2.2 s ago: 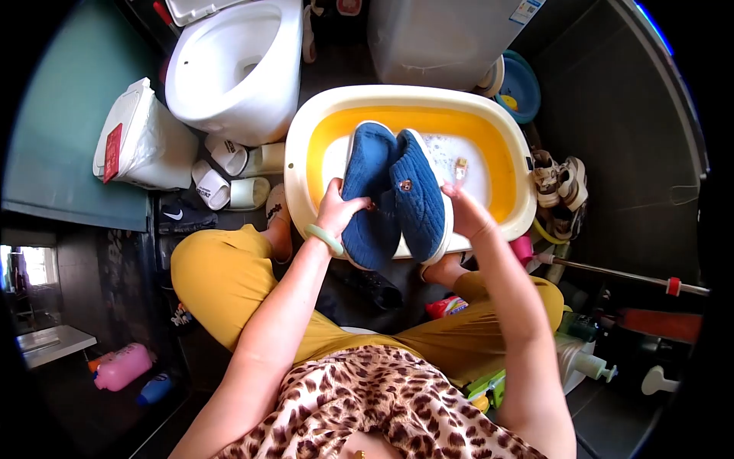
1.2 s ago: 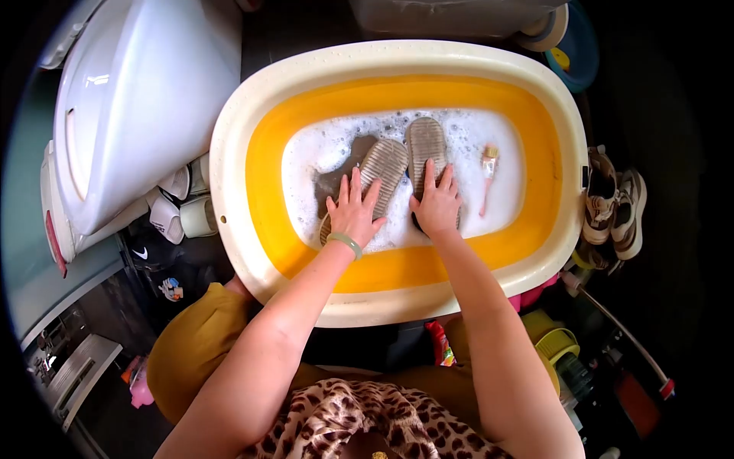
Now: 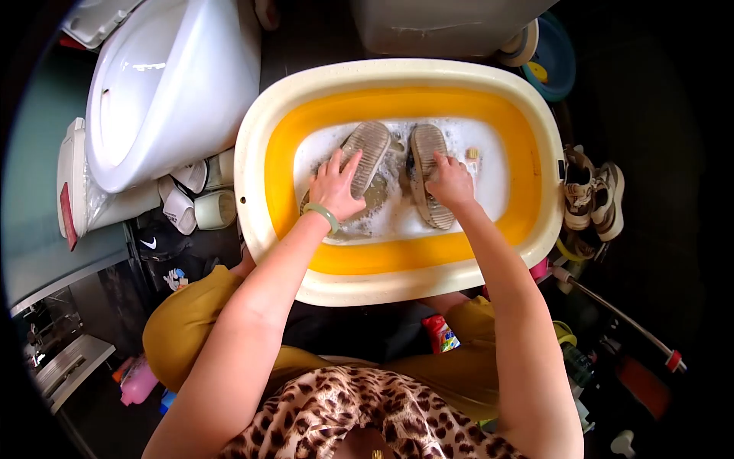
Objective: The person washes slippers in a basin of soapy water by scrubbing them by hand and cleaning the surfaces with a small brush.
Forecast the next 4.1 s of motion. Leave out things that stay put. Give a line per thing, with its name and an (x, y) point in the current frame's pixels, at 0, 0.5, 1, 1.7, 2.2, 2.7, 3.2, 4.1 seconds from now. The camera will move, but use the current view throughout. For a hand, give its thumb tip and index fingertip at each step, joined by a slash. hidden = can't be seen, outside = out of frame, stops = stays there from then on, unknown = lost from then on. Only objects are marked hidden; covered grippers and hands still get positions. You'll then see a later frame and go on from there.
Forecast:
blue slipper with ribbed sole: (353, 170) (354, 184) (355, 184) (354, 161) (355, 189) (354, 187) (355, 170) (360, 176)
left hand: (350, 183)/(351, 133) (358, 195)/(359, 157) (358, 199)/(359, 160) (364, 166)/(352, 118) (364, 185)/(367, 152) (357, 184)/(361, 158) (362, 167)/(349, 118) (373, 195)/(364, 159)
right hand: (425, 165)/(429, 134) (408, 176)/(420, 143) (409, 176)/(417, 143) (416, 149)/(443, 124) (386, 168)/(411, 143) (386, 173)/(410, 146) (411, 144)/(444, 127) (389, 169)/(418, 145)

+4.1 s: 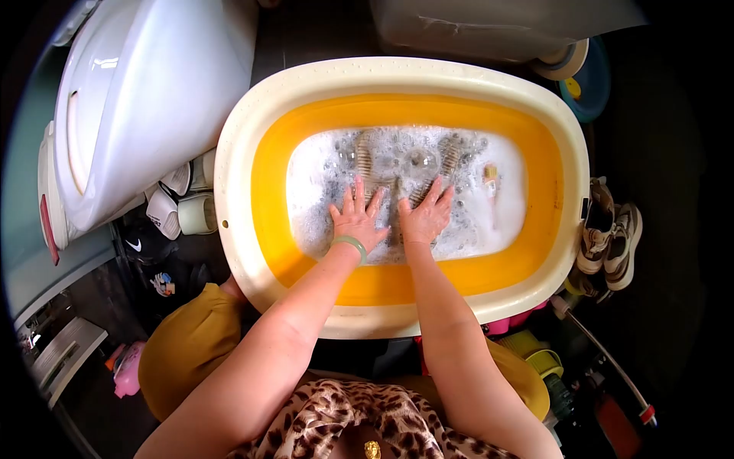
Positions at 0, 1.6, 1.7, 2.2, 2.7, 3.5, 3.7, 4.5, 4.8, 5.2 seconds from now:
blue slipper with ribbed sole: (362, 189) hidden hidden (385, 194) stops
blue slipper with ribbed sole: (434, 187) (409, 256) (417, 230) (418, 204) (419, 195) (415, 202) (417, 200) (414, 202) (413, 200) (407, 200)
small pink scrubbing brush: (491, 187) (491, 187) (491, 187) (491, 187) (457, 184) (446, 172) (429, 205) (445, 184) (429, 189) (495, 182)
left hand: (375, 212)/(369, 170) (383, 223)/(381, 192) (386, 204)/(401, 184) (406, 171)/(408, 168) (400, 154)/(414, 152) (403, 163)/(414, 167) (396, 161)/(409, 167) (394, 158)/(408, 161) (387, 159)/(403, 162) (384, 162)/(395, 162)
right hand: (395, 182)/(432, 160) (404, 268)/(395, 215) (466, 203)/(435, 187) (473, 175)/(486, 154) (451, 185)/(454, 161) (449, 174)/(440, 149) (429, 209)/(418, 188) (437, 189)/(436, 165) (435, 192)/(422, 170) (482, 181)/(490, 163)

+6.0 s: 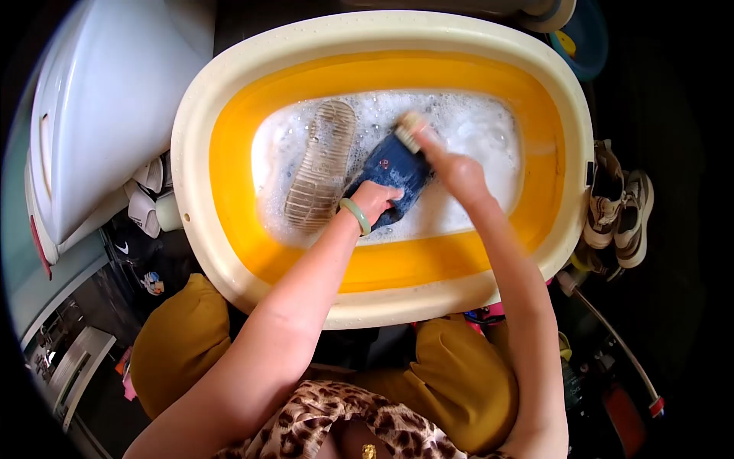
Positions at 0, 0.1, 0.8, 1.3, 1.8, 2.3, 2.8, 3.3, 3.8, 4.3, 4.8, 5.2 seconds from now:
blue slipper with ribbed sole: (388, 178) (394, 176) (396, 169) (398, 165) (396, 166) (395, 165) (397, 168) (401, 168) (394, 173) (406, 181) (410, 169) (394, 163)
small pink scrubbing brush: (420, 138) (453, 124) (385, 172) (392, 163) (378, 170) (383, 170) (387, 179) (397, 173) (476, 147) (425, 127) (431, 127) (422, 162)
left hand: (392, 175)/(394, 165) (394, 172)/(395, 165) (352, 136)/(374, 131) (356, 133)/(383, 134) (355, 135)/(374, 134) (351, 131)/(375, 131) (361, 137)/(383, 138) (373, 136)/(392, 137) (403, 152)/(401, 155) (377, 116)/(407, 119) (372, 115)/(405, 117) (355, 111)/(386, 111)
right hand: (427, 144)/(413, 120) (444, 135)/(433, 107) (388, 177)/(373, 153) (402, 166)/(381, 144) (387, 177)/(368, 153) (392, 178)/(372, 156) (398, 190)/(378, 167) (409, 181)/(389, 160) (468, 158)/(467, 135) (428, 134)/(419, 109) (442, 143)/(423, 118) (444, 169)/(419, 148)

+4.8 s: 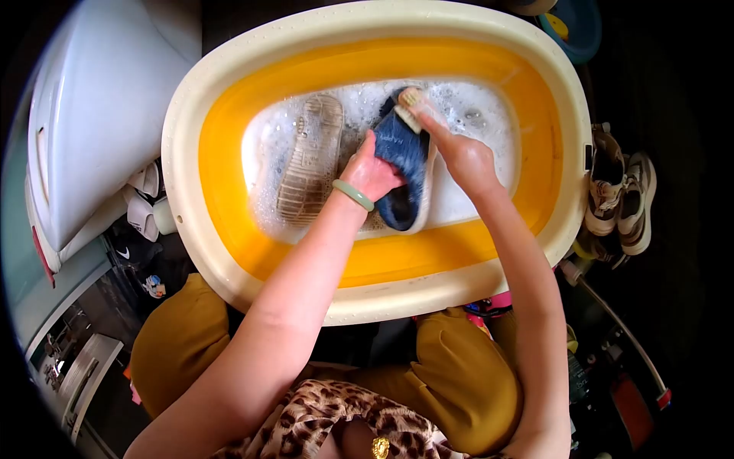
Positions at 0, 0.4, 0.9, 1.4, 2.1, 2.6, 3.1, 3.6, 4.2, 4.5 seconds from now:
blue slipper with ribbed sole: (403, 160) (386, 154) (382, 148) (387, 153) (380, 150) (381, 148) (383, 147) (383, 153) (396, 154) (399, 154)
small pink scrubbing brush: (421, 116) (414, 151) (408, 194) (436, 155) (382, 194) (384, 195) (386, 199) (402, 171) (427, 162) (486, 129)
left hand: (360, 107)/(395, 107) (344, 104)/(375, 102) (334, 100)/(369, 97) (368, 134)/(377, 136) (339, 113)/(367, 115) (338, 112)/(367, 116) (338, 114)/(365, 119) (355, 118)/(364, 122) (375, 129)/(374, 132) (387, 139)/(367, 135)
right hand: (434, 131)/(413, 107) (437, 158)/(410, 138) (426, 201)/(406, 177) (434, 156)/(424, 128) (391, 209)/(375, 181) (398, 202)/(380, 175) (404, 205)/(380, 185) (410, 187)/(392, 158) (433, 165)/(426, 141) (475, 128)/(482, 107)

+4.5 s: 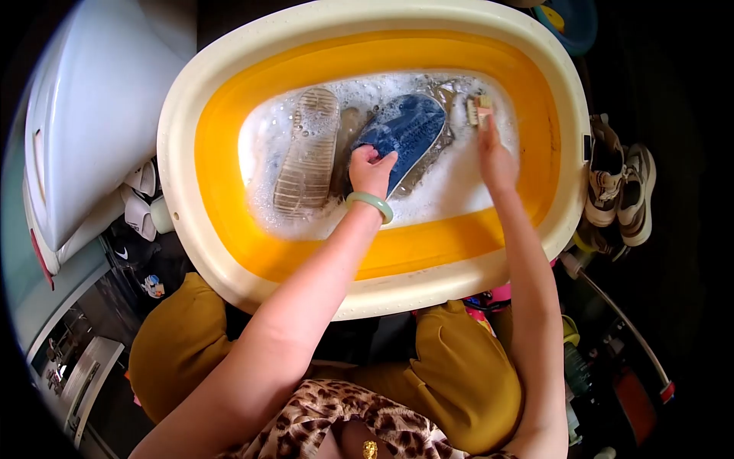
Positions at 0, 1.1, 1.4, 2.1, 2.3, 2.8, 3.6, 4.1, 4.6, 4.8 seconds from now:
blue slipper with ribbed sole: (397, 147) (390, 159) (378, 155) (372, 157) (371, 151) (383, 153) (378, 159) (375, 154) (383, 160) (384, 164)
small pink scrubbing brush: (484, 120) (425, 116) (412, 134) (484, 108) (433, 146) (386, 136) (477, 102) (369, 162) (378, 150) (432, 136)
left hand: (385, 132)/(364, 128) (363, 117)/(383, 119) (354, 124)/(371, 123) (349, 124)/(363, 123) (332, 107)/(357, 102) (346, 115)/(373, 111) (353, 120)/(374, 120) (376, 145)/(376, 139) (382, 146)/(384, 138) (384, 148)/(386, 131)
right hand: (473, 120)/(480, 99) (426, 123)/(414, 97) (424, 144)/(404, 121) (475, 114)/(473, 93) (430, 149)/(427, 124) (392, 145)/(381, 124) (471, 107)/(467, 86) (393, 175)/(378, 149) (393, 162)/(381, 140) (429, 144)/(424, 122)

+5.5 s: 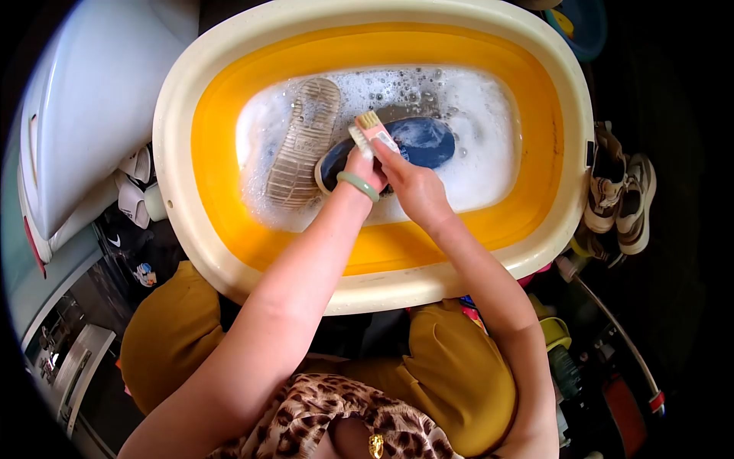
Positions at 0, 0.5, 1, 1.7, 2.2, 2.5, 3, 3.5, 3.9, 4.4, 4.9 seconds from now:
blue slipper with ribbed sole: (387, 154) (387, 157) (388, 159) (390, 162) (388, 162) (389, 163) (407, 162) stops
small pink scrubbing brush: (376, 138) (380, 150) (385, 143) (446, 141) (445, 145) (472, 122) (377, 144) (370, 138) (465, 134) (368, 136) (365, 134)
left hand: (362, 109)/(375, 110) (359, 119)/(371, 120) (351, 122)/(365, 122) (345, 120)/(366, 121) (347, 119)/(364, 120) (387, 125)/(389, 121) (393, 130)/(403, 138) (400, 137)/(408, 134) (410, 156)/(407, 144) (399, 138)/(403, 130) (398, 159)/(401, 135)
right hand: (379, 149)/(373, 124) (388, 162)/(379, 140) (400, 156)/(384, 136) (448, 151)/(436, 128) (453, 157)/(441, 136) (465, 129)/(465, 110) (377, 156)/(375, 140) (373, 145)/(372, 129) (465, 139)/(464, 121) (371, 142)/(368, 124) (375, 140)/(368, 123)

